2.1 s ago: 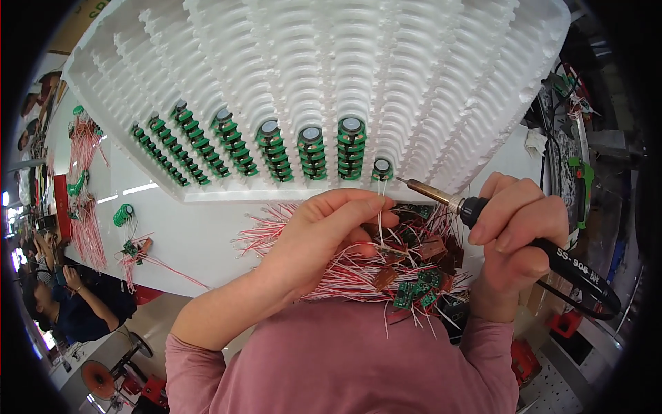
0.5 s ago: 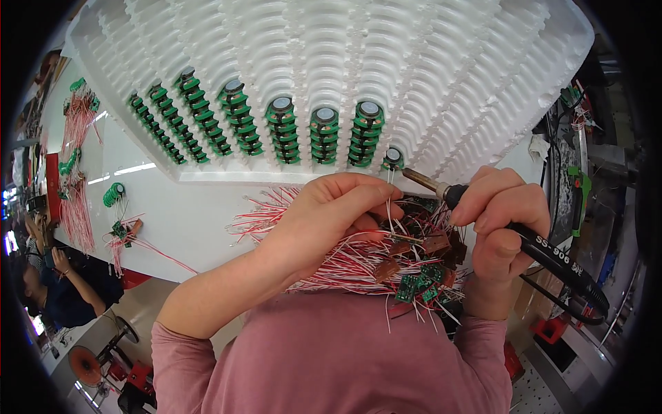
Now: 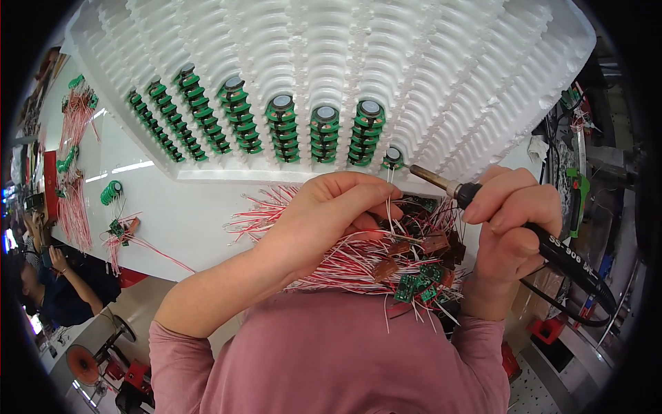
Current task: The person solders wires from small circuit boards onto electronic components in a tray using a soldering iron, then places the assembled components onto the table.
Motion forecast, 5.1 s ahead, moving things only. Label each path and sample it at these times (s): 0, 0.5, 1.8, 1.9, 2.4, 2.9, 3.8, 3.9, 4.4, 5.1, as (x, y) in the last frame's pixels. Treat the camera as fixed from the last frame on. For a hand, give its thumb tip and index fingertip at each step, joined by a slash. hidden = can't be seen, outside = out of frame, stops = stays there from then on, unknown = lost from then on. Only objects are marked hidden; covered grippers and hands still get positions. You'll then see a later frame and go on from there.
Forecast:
black soldering iron: (505, 215) (495, 214) (506, 215) (510, 216) (526, 228) (489, 373) (467, 402) (466, 385) (544, 250) (507, 211)
small circuit board with wires: (404, 238) (403, 238) (375, 238) (373, 242) (375, 249) (379, 388) (362, 410) (362, 399) (401, 236) (395, 221)
left hand: (382, 187)/(396, 197) (381, 186)/(395, 196) (379, 193)/(390, 198) (380, 197)/(392, 197) (384, 204)/(390, 193) (399, 353)/(418, 336) (389, 373)/(400, 361) (388, 354)/(397, 346) (382, 195)/(392, 200) (380, 183)/(389, 185)
right hand: (522, 259)/(499, 218) (505, 250)/(486, 209) (511, 261)/(498, 215) (529, 265)/(507, 217) (549, 280)/(522, 229) (425, 350)/(459, 332) (408, 387)/(432, 377) (410, 368)/(434, 362) (541, 293)/(545, 236) (509, 238)/(498, 204)

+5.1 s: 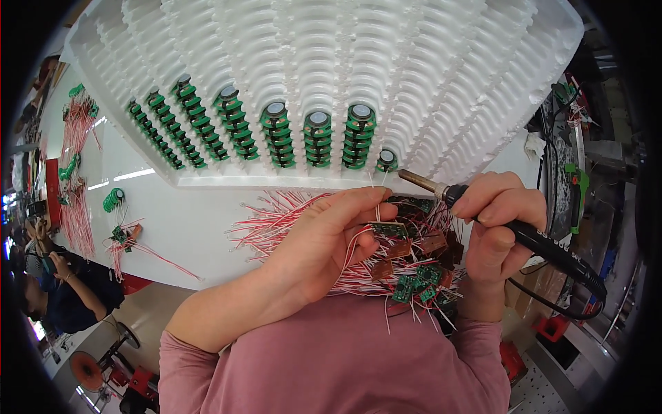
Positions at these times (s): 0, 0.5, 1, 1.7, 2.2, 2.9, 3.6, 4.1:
black soldering iron: (499, 219) (491, 218) (494, 215) (490, 214) (486, 214) (483, 210) stops
small circuit board with wires: (388, 230) (383, 226) (383, 225) (379, 223) stops
right hand: (499, 247)/(489, 212) (486, 244)/(482, 210) (489, 239)/(480, 210) (480, 235)/(478, 204) (476, 230)/(468, 210) (475, 232)/(473, 202) (468, 229)/(465, 207) (468, 229)/(471, 202)

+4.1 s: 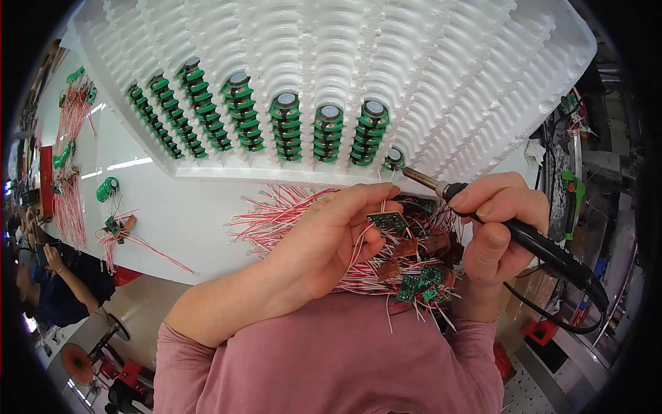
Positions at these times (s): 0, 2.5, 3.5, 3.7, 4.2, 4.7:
black soldering iron: (499, 217) (500, 215) (547, 254) (551, 246) (523, 204) (511, 200)
small circuit board with wires: (387, 220) (386, 219) (419, 235) (424, 238) (415, 218) (414, 209)
left hand: (382, 187)/(391, 190) (382, 185)/(391, 189) (390, 207)/(392, 196) (394, 202)/(399, 190) (388, 179)/(405, 181) (388, 177)/(404, 180)
right hand: (487, 237)/(486, 209) (499, 238)/(494, 203) (556, 276)/(543, 239) (563, 271)/(547, 233) (516, 225)/(509, 199) (490, 212)/(497, 187)

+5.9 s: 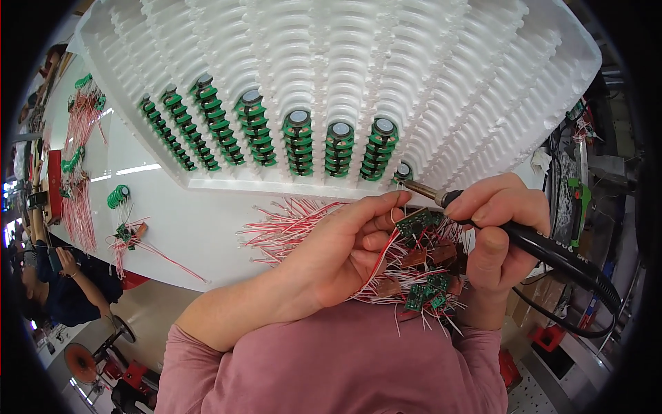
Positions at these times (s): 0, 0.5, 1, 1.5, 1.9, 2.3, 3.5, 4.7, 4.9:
black soldering iron: (499, 223) (490, 227) (487, 225) (491, 224) (489, 220) (493, 228) (543, 233) (581, 276) (578, 267)
small circuit board with wires: (416, 224) (415, 224) (415, 224) (415, 223) (416, 222) (416, 223) (418, 196) (383, 208) (386, 220)
small round green speaker: (402, 172) (402, 172) (402, 172) (402, 172) (402, 172) (402, 172) (402, 172) (380, 157) (384, 165)
left hand: (386, 196)/(404, 196) (388, 196)/(400, 202) (386, 196)/(397, 203) (386, 196)/(396, 203) (386, 196)/(399, 203) (387, 199)/(399, 203) (401, 212)/(400, 222) (413, 206)/(414, 201) (415, 218)/(417, 210)
right hand: (470, 236)/(478, 214) (477, 245)/(478, 213) (476, 246)/(477, 211) (486, 243)/(484, 212) (480, 237)/(473, 217) (487, 249)/(485, 217) (565, 239)/(544, 220) (594, 282)/(578, 255) (589, 264)/(577, 249)

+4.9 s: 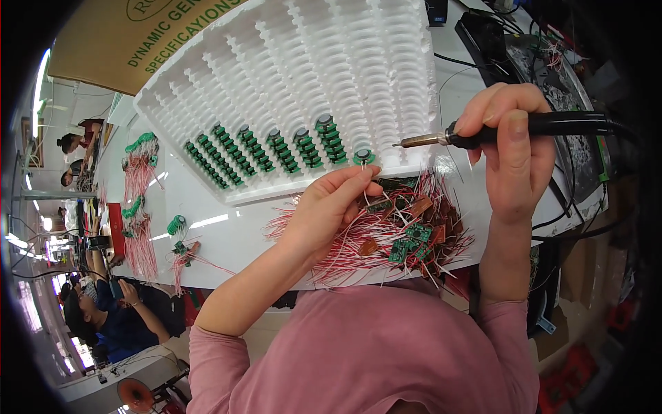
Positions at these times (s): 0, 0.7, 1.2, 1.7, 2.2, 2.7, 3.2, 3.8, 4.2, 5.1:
black soldering iron: (505, 128) (476, 130) (474, 124) (494, 136) (563, 208) (572, 253) (559, 240) (549, 250) (556, 230) (560, 260)
small circuit board with wires: (379, 202) (264, 292) (195, 254) (202, 242) (196, 241) stops
small round green speaker: (363, 156) (254, 209) (180, 228) (183, 222) stops
left hand: (368, 176)/(379, 174) (210, 257)/(227, 246) (165, 246)/(174, 245) (170, 244)/(164, 244) (275, 232)/(273, 222) (339, 222)/(342, 209) (281, 264)/(282, 249) (271, 274)/(272, 258) (296, 238)/(298, 228) (280, 194)/(292, 182)
right hand: (512, 115)/(490, 113) (491, 121)/(482, 122) (485, 109)/(481, 115) (490, 126)/(494, 123) (607, 243)/(587, 200) (598, 278)/(585, 249) (596, 244)/(571, 231) (577, 247)/(559, 241) (589, 257)/(571, 231) (572, 315)/(559, 263)

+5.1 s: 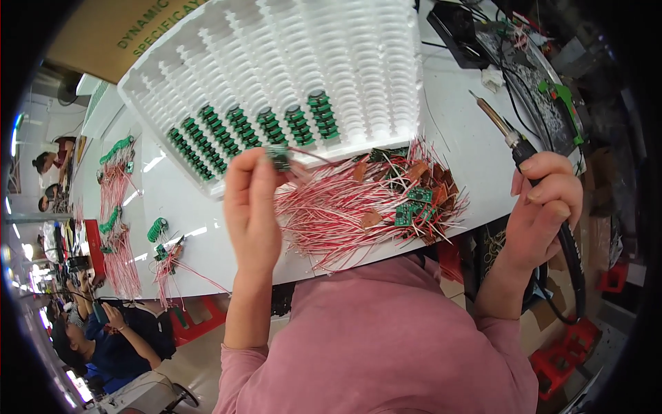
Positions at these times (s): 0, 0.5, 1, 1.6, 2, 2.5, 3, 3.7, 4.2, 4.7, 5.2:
black soldering iron: (538, 181) (521, 196) (498, 198) (474, 188) (410, 200) (362, 216) (348, 227) (319, 251) (332, 251) (331, 251) (334, 262)
small circuit board with wires: (277, 158) (358, 189) (431, 195) (438, 180) (388, 208) (347, 232) (339, 245) (315, 272) (325, 274) (317, 269) (318, 281)
left hand: (259, 165)/(270, 154) (326, 190)/(345, 169) (395, 229)/(397, 176) (276, 226)/(268, 205) (255, 233)/(248, 220) (222, 213)/(222, 198) (254, 250)/(236, 226) (246, 246)/(246, 236) (261, 243)/(261, 232) (244, 230)/(246, 221) (229, 239)/(230, 228)
right hand: (566, 222)/(538, 189) (492, 238)/(497, 191) (446, 207)/(480, 184) (420, 198)/(459, 171) (372, 226)/(418, 189) (328, 255)/(375, 213) (320, 265)/(363, 226) (299, 290)/(333, 257) (310, 292)/(341, 262) (311, 279)/(325, 263) (312, 285)/(323, 271)

